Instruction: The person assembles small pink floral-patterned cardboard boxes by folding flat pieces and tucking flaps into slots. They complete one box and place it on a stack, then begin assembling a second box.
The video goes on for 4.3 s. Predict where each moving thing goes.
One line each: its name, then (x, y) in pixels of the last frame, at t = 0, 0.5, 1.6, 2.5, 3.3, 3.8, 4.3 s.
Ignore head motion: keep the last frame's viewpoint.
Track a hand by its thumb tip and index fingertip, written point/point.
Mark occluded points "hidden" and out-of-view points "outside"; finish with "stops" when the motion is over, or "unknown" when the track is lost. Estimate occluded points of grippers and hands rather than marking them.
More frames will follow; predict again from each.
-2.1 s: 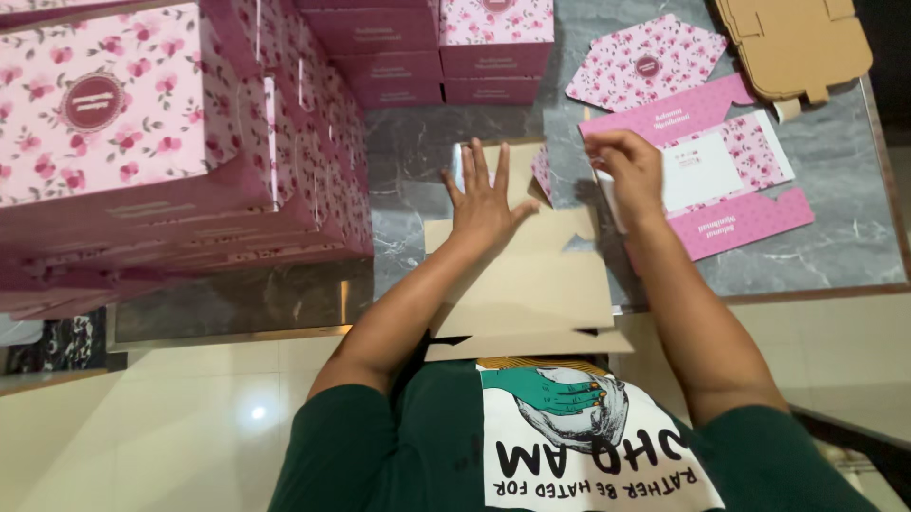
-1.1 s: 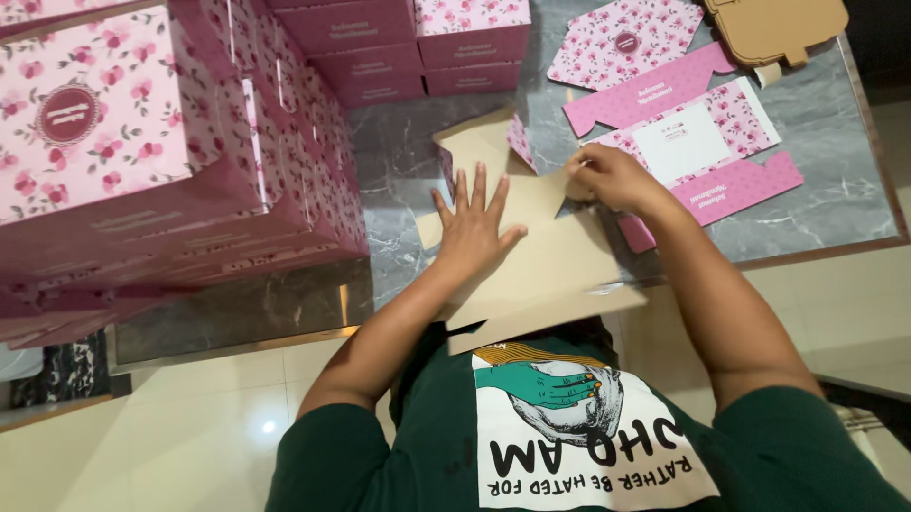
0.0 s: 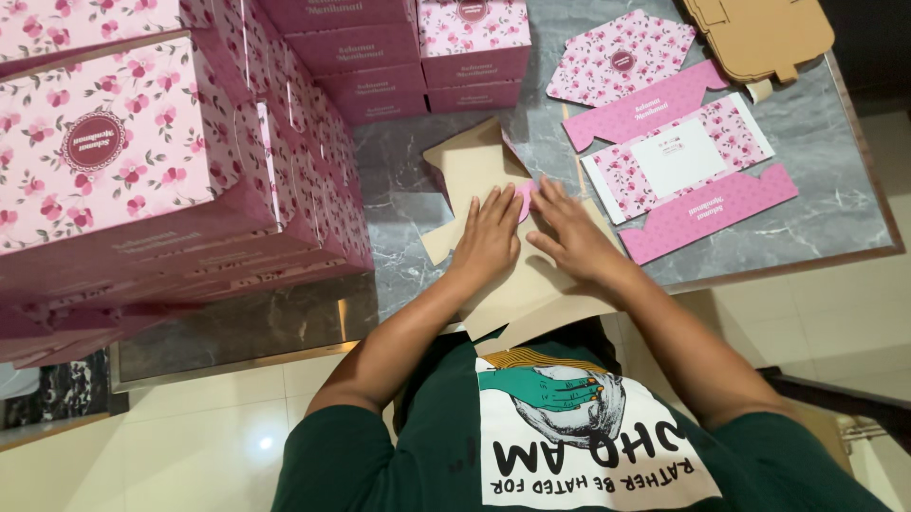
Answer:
pink floral cardboard box: (521, 242) (525, 241) (529, 239) (523, 236) (516, 232) (506, 244) (502, 237)
left hand: (513, 235)/(518, 193) (538, 259)/(532, 205) (538, 279)/(545, 225) (546, 271)/(533, 196) (544, 273)/(568, 251) (551, 312)/(561, 252) (548, 313)/(565, 259)
right hand: (529, 238)/(534, 189) (603, 231)/(603, 191) (577, 224)/(579, 198) (548, 311)/(548, 244) (624, 270)/(656, 242) (601, 257)/(652, 198) (596, 286)/(580, 266)

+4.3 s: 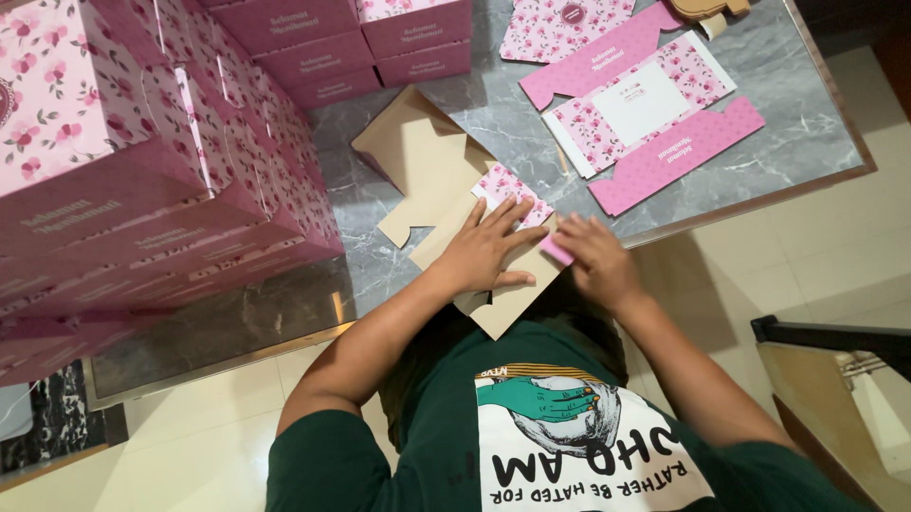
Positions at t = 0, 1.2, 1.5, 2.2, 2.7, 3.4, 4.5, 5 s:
pink floral cardboard box: (477, 213) (474, 194) (476, 187) (488, 197) (492, 198) (486, 202) (476, 200) (478, 200)
left hand: (531, 285)/(543, 228) (473, 292)/(469, 235) (525, 286)/(500, 219) (532, 300)/(524, 233) (547, 265)/(547, 248) (560, 236)/(557, 227) (521, 233)/(534, 221) (506, 285)/(508, 240)
right hand: (576, 251)/(558, 233) (578, 171)/(577, 134) (602, 183)/(592, 160) (589, 283)/(573, 247) (581, 275)/(578, 255) (587, 227)/(611, 228) (581, 233)/(602, 206) (548, 262)/(544, 251)

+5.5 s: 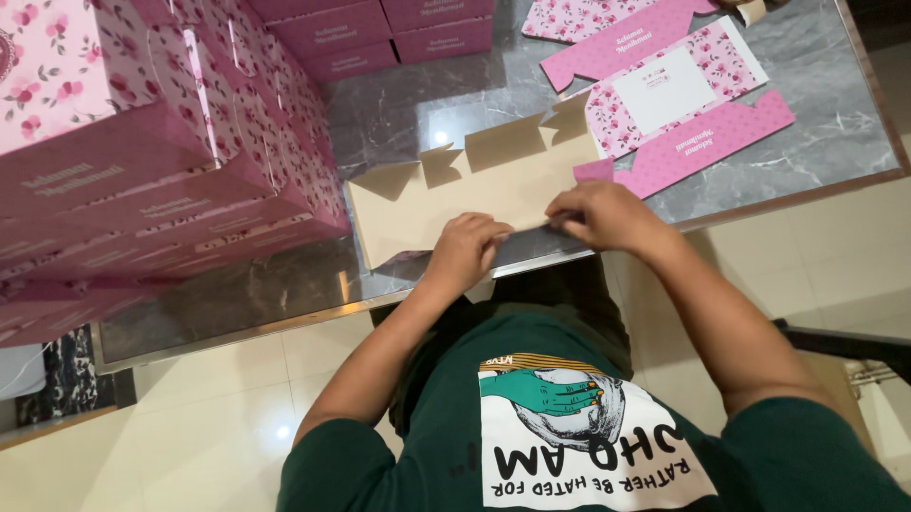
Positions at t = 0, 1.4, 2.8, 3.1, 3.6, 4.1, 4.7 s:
pink floral cardboard box: (481, 182) (471, 180) (475, 178) (473, 173) (476, 167) (482, 172) (490, 145)
left hand: (497, 242)/(507, 230) (439, 293)/(444, 223) (453, 277)/(452, 243) (456, 284)/(461, 253) (454, 284)/(461, 250) (429, 281)/(435, 269) (476, 221)/(477, 178)
right hand: (561, 227)/(551, 212) (496, 279)/(477, 245) (472, 229)/(447, 210) (475, 233)/(444, 199) (483, 230)/(450, 196) (597, 165)/(611, 123) (603, 152)/(607, 144)

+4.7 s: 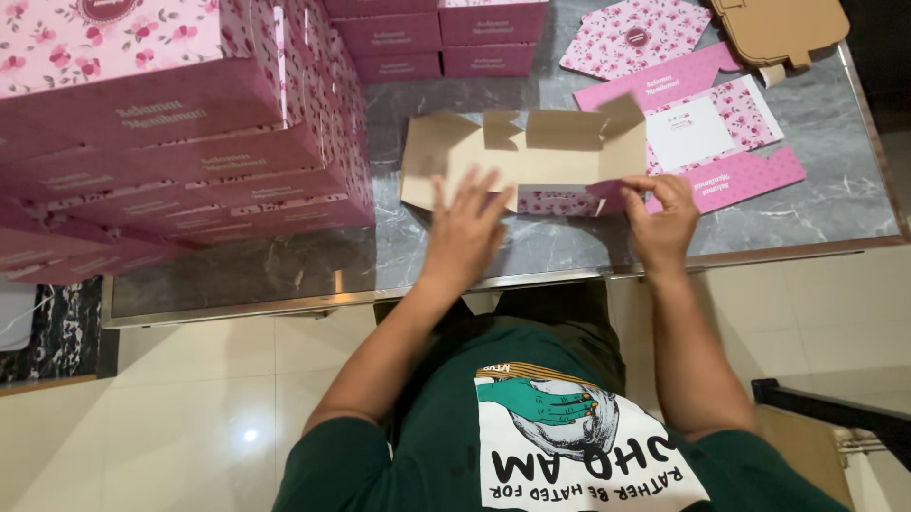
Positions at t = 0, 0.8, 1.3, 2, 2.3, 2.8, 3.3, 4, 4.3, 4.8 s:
pink floral cardboard box: (524, 164) (509, 167) (501, 168) (500, 167) (498, 168) (497, 167) (496, 171) (534, 165) (529, 179) (523, 165)
left hand: (498, 230)/(508, 190) (541, 190)/(542, 188) (536, 210)/(556, 188) (543, 213)/(561, 200) (540, 216)/(556, 208) (533, 199)/(574, 163) (536, 202)/(582, 157) (543, 237)/(562, 232) (558, 232)/(558, 208) (541, 175)/(564, 182)
right hand: (625, 189)/(630, 182) (589, 204)/(589, 194) (579, 199)/(579, 190) (576, 200)/(577, 190) (575, 201)/(575, 193) (571, 196)/(573, 189) (568, 201)/(569, 189) (618, 172)/(634, 136) (643, 181)/(637, 166) (593, 216)/(592, 218)

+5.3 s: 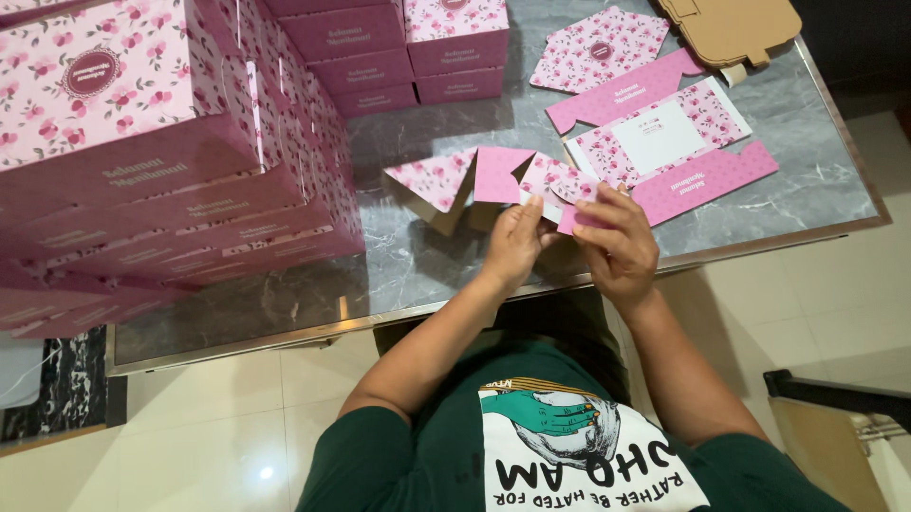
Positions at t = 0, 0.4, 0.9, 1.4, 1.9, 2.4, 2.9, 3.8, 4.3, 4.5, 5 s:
pink floral cardboard box: (505, 185) (510, 179) (567, 112) (570, 153) (576, 147) (560, 144) (548, 138) (573, 161) (567, 154) stops
left hand: (535, 199)/(560, 203) (544, 199)/(570, 205) (546, 213)/(554, 193) (524, 206)/(520, 197) (508, 208)/(514, 203) (512, 212)/(518, 213) (519, 214)/(522, 205) (516, 177)/(524, 176) (522, 181)/(532, 171) (530, 187)/(537, 170) (519, 185)/(523, 169)
right hand: (576, 228)/(578, 227) (572, 232)/(574, 224) (560, 239)/(601, 182) (598, 198)/(598, 184) (575, 201)/(576, 194) (560, 201)/(560, 197) (536, 210)/(537, 185) (579, 218)/(583, 179) (602, 180)/(607, 176) (593, 181)/(603, 179) (580, 192)/(574, 173)

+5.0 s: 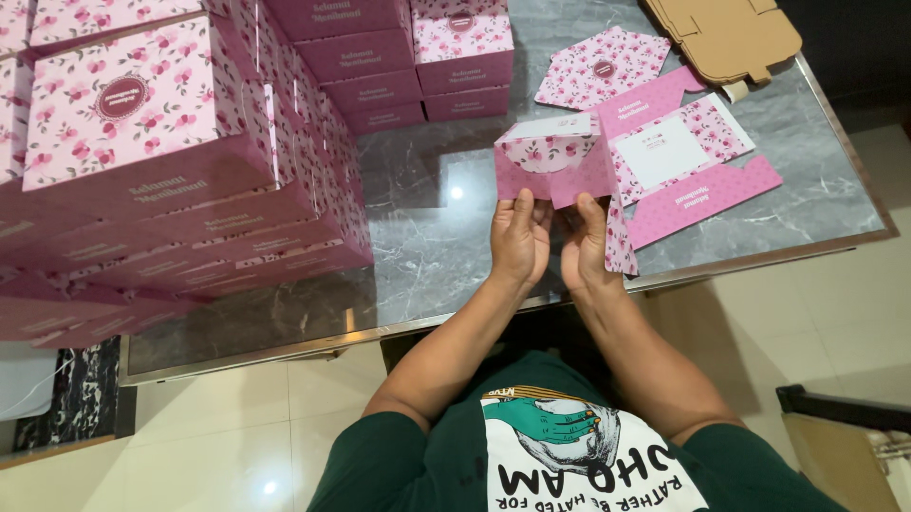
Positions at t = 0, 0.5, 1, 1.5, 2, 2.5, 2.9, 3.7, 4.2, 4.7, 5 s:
pink floral cardboard box: (564, 165) (571, 167) (563, 169) (551, 158) (573, 154) (498, 212) (526, 216) (521, 215) (511, 199) stops
left hand: (524, 194)/(527, 178) (529, 198)/(536, 193) (541, 202)/(558, 191) (524, 198)/(537, 195) (551, 231)/(566, 223) (458, 252)/(414, 178) (464, 235)/(436, 180) (485, 228)/(464, 183) (471, 197)/(464, 179) (465, 200)/(456, 179) (468, 200)/(467, 185)
right hand: (583, 200)/(578, 182) (591, 194)/(587, 175) (579, 191)/(577, 173) (566, 189)/(564, 177) (558, 175)/(574, 156) (560, 244)/(537, 226) (639, 184)/(613, 166) (558, 243)/(581, 194) (538, 240)/(572, 178) stops

